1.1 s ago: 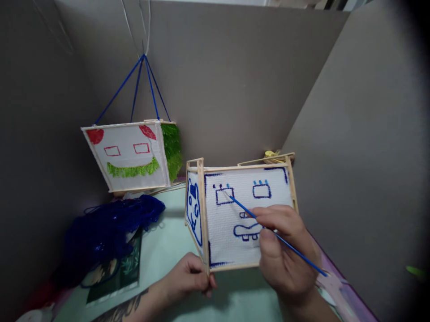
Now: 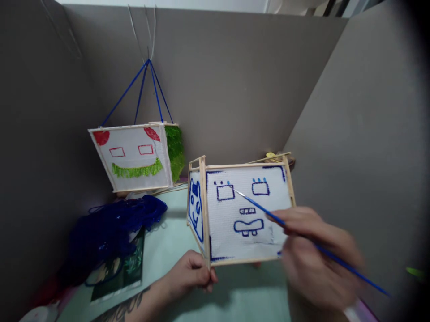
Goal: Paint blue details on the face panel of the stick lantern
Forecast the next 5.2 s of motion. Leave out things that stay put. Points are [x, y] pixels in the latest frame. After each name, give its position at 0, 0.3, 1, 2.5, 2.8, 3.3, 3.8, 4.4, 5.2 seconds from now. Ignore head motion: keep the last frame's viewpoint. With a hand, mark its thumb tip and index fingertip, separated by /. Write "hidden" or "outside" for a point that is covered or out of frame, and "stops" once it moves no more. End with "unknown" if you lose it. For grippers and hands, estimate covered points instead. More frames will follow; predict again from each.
stick lantern with blue face: [247, 213] [238, 192] [231, 182] [241, 215] [243, 219] stops
blue paintbrush: [310, 241] [289, 251] [265, 262] [323, 235] [295, 247] [286, 241] [282, 237] stops
left hand: [208, 272]/[213, 285] [200, 238]/[203, 249] [192, 226]/[194, 234] [199, 272]/[207, 285] [201, 276]/[210, 289] stops

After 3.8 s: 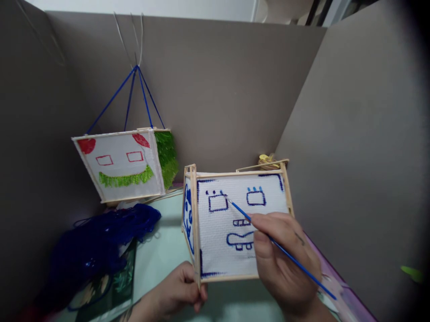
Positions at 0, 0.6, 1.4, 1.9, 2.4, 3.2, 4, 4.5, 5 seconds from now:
stick lantern with blue face: [242, 224] [242, 223] [241, 223] [241, 223] [241, 223] [241, 223] [241, 222] [239, 219] [227, 191]
blue paintbrush: [279, 246] [278, 243] [277, 245] [277, 241] [278, 244] [275, 238] [275, 237] [311, 261] [281, 321]
left hand: [197, 292]/[207, 305] [197, 291]/[206, 304] [198, 290]/[207, 305] [197, 291]/[207, 304] [197, 290]/[207, 304] [197, 289]/[207, 304] [198, 290]/[205, 305] [197, 280]/[204, 294] [186, 235]/[188, 239]
right hand: [259, 235]/[253, 224] [258, 233]/[253, 221] [256, 234]/[250, 222] [259, 233]/[253, 222] [257, 233]/[251, 222] [257, 230]/[252, 218] [256, 229]/[251, 217] [288, 254]/[284, 237] outside

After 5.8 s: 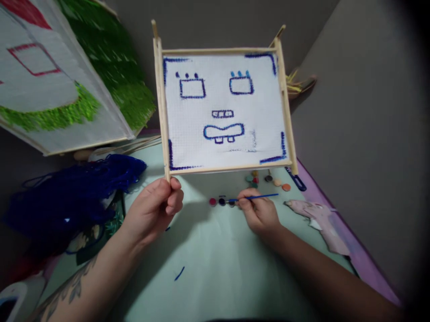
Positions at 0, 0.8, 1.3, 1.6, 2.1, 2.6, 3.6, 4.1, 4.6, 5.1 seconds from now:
stick lantern with blue face: [224, 111] [225, 113] [226, 162] [224, 166] stops
blue paintbrush: [251, 198] [258, 206] hidden hidden [427, 168] [405, 163] [409, 162] [407, 161] [407, 160] [395, 158]
left hand: [171, 181]/[178, 187] [173, 184]/[179, 189] [174, 228]/[182, 235] [177, 232]/[182, 237] [182, 233]/[182, 238] [178, 234]/[183, 238] [173, 233]/[182, 239] stops
right hand: [242, 198]/[237, 201] [248, 205]/[244, 209] unknown

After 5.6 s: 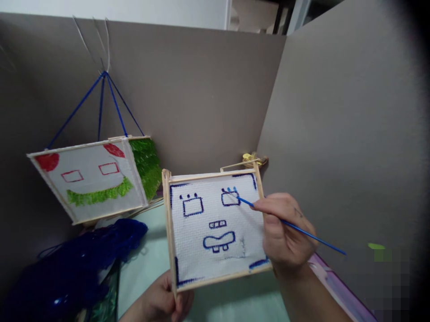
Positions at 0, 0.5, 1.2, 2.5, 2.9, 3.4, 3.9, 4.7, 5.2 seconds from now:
left hand: [174, 303]/[181, 316] [175, 303]/[181, 313] [179, 302]/[182, 315] [183, 302]/[181, 314] [182, 301]/[181, 316] [182, 302]/[182, 315] [181, 303]/[181, 316] [179, 299]/[181, 316] [183, 303]/[181, 317]
right hand: [266, 216]/[256, 209] [266, 214]/[255, 209] [266, 210]/[265, 208] [258, 209]/[258, 204] [258, 210]/[258, 205] [262, 208]/[260, 203] [258, 208]/[257, 202] stops

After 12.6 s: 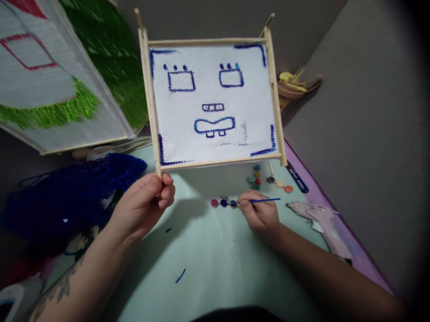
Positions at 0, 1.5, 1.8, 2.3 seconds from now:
stick lantern with blue face: [213, 104] [215, 158] stops
blue paintbrush: [254, 201] hidden hidden [409, 161]
left hand: [163, 176]/[168, 184] [163, 229]/[172, 235] [159, 225]/[171, 235] [161, 224]/[172, 235]

